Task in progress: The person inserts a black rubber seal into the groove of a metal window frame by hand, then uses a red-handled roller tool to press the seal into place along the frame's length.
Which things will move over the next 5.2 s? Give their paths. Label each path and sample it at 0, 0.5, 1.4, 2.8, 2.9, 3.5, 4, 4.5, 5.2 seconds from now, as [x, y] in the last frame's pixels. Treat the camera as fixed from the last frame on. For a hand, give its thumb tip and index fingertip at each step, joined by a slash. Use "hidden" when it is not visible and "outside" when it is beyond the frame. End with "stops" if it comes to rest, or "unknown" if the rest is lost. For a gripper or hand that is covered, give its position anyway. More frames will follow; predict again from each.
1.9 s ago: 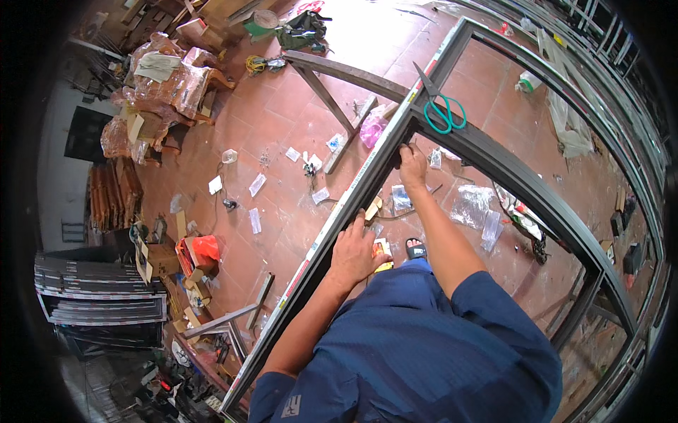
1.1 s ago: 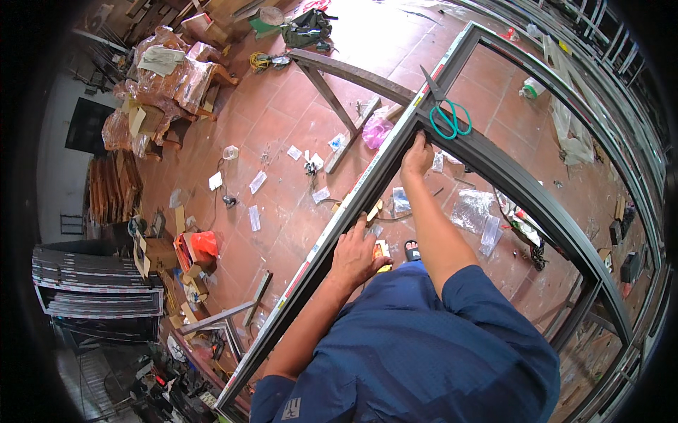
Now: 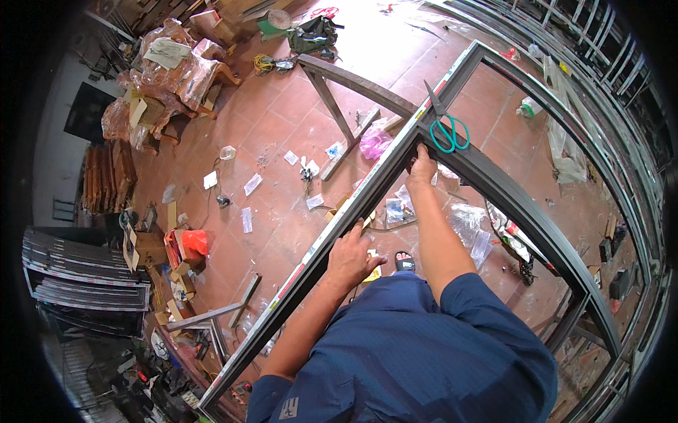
black rubber seal strip: [386, 190] [371, 207] [366, 213] [373, 201] [373, 202] [373, 199] [375, 197] [381, 192] [373, 201]
right hand: [420, 141]/[419, 143] [404, 165]/[386, 167] [373, 201]/[371, 209] [392, 175]/[388, 182] [392, 174]/[387, 183] [392, 169]/[388, 169] [397, 165]/[391, 171] [415, 144]/[407, 147] [396, 169]/[386, 173]

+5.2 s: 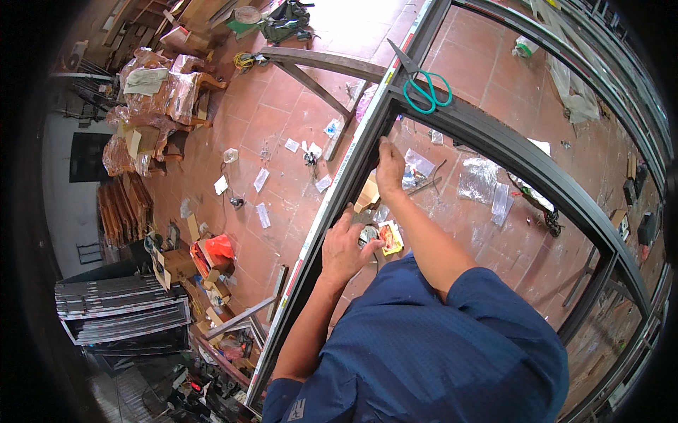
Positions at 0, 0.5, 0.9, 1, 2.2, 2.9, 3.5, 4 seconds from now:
black rubber seal strip: [364, 180] [353, 197] [350, 200] [350, 202] [359, 185] [371, 165] [371, 166] [364, 179]
left hand: [381, 245]/[364, 227] [372, 245]/[361, 229] [369, 245]/[362, 229] [369, 246]/[361, 230] [378, 233]/[367, 207] [382, 233]/[366, 212] stops
right hand: [384, 140]/[376, 146] [358, 185]/[354, 193] [353, 194]/[353, 189] [353, 199]/[350, 197] [365, 173]/[366, 176] [395, 114]/[390, 119] [395, 110]/[394, 114] [391, 127]/[378, 133]

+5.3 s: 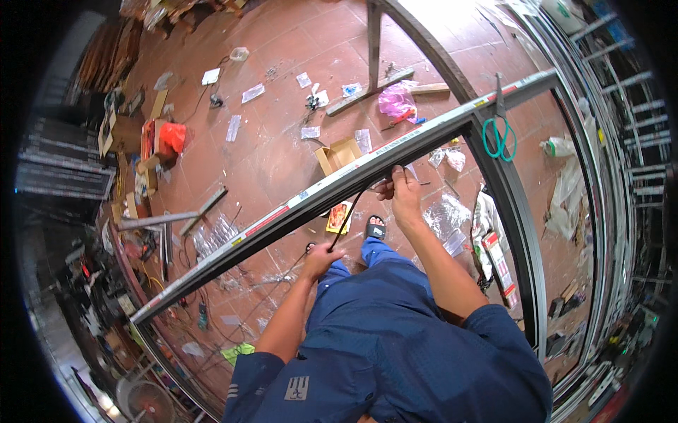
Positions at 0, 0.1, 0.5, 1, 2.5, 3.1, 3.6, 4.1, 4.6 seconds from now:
black rubber seal strip: [346, 219] [333, 233] [297, 244] [289, 231] [282, 245] [280, 241] [279, 242] [274, 244] [273, 246]
left hand: [342, 253]/[335, 256] [315, 277]/[308, 278] [244, 287]/[242, 285] [242, 269]/[243, 268] [252, 267]/[248, 261] stops
right hand: [397, 165]/[384, 172] [397, 166]/[385, 174] [398, 167]/[389, 174] [400, 166]/[392, 172] [368, 192]/[361, 192] [349, 197]/[342, 199] [337, 209]/[330, 209] [319, 216]/[313, 217] [314, 221]/[308, 221]

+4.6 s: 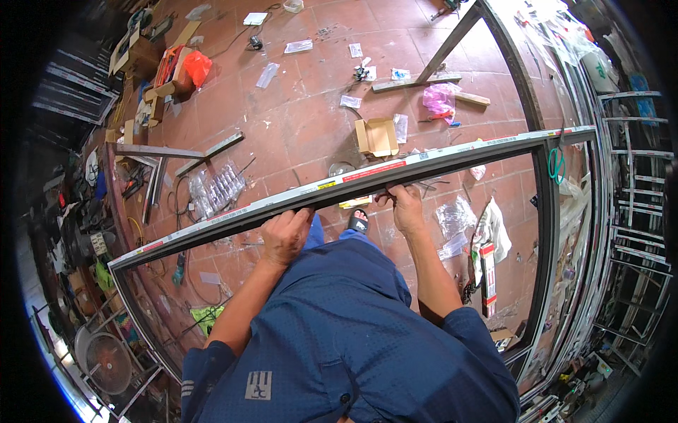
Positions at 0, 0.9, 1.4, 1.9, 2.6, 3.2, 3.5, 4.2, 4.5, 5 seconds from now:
black rubber seal strip: [339, 203] [331, 203] [331, 205] [330, 205] [270, 248] [246, 245] [242, 259] [238, 249] [236, 242] [239, 256]
left hand: [310, 217]/[308, 211] [309, 216]/[309, 211] [310, 215]/[311, 210] [311, 214]/[312, 212] [320, 220]/[320, 214] [322, 215]/[319, 211] [288, 227]/[286, 220] stops
right hand: [389, 187]/[380, 186] [370, 194]/[362, 194] [363, 195]/[356, 193] [357, 198]/[350, 197] [349, 203]/[342, 204] [343, 199]/[336, 200] [339, 200]/[333, 204] [324, 207]/[318, 207] [318, 210]/[312, 208] [312, 210]/[307, 210]

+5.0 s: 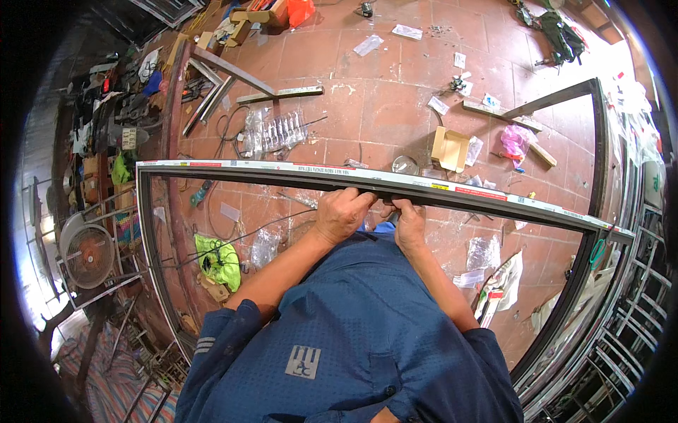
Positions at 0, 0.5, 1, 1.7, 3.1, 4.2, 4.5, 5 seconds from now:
black rubber seal strip: [302, 211] [283, 210] [276, 210] [277, 212] [249, 187] stops
left hand: [368, 201]/[371, 199] [343, 203]/[345, 196] [337, 197]/[338, 194] [338, 197]/[338, 195] [228, 190]/[226, 185] [234, 187]/[233, 182] stops
right hand: [394, 197]/[388, 194] [387, 198]/[381, 196] [379, 197]/[374, 192] [367, 195]/[361, 195] [371, 198]/[366, 194] [346, 193]/[339, 189] [342, 190]/[339, 185] [328, 189]/[324, 183]

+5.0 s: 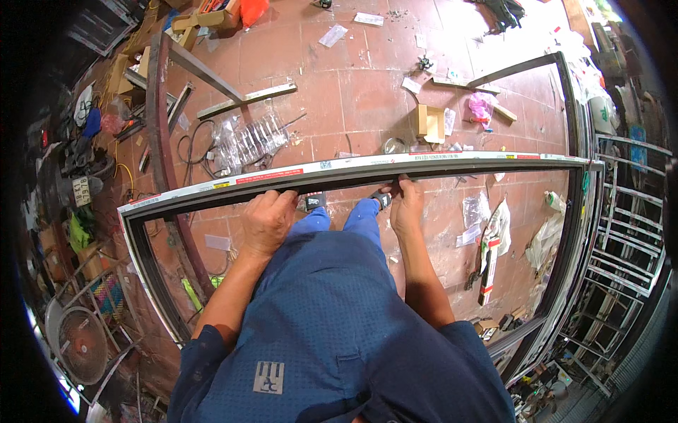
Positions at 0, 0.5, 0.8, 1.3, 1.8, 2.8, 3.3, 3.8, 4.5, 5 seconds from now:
black rubber seal strip: [312, 191] [316, 190] [315, 189] [316, 189] [317, 189] [225, 242] [215, 223] [261, 214] [263, 212] [268, 207]
left hand: [293, 201]/[293, 194] [295, 201]/[295, 193] [295, 200]/[295, 192] [296, 199]/[296, 193] [297, 200]/[296, 194] [165, 289]/[163, 277] [101, 287]/[84, 271] [352, 220]/[357, 195] [357, 215]/[356, 203] [368, 217]/[369, 201]
right hand: [400, 178]/[392, 173] [393, 181]/[385, 177] [384, 179]/[376, 179] [371, 180]/[364, 180] [363, 183]/[356, 185] [361, 179]/[354, 179] [357, 179]/[348, 182] [354, 183]/[348, 184] [367, 179]/[361, 185] [377, 180]/[370, 186]

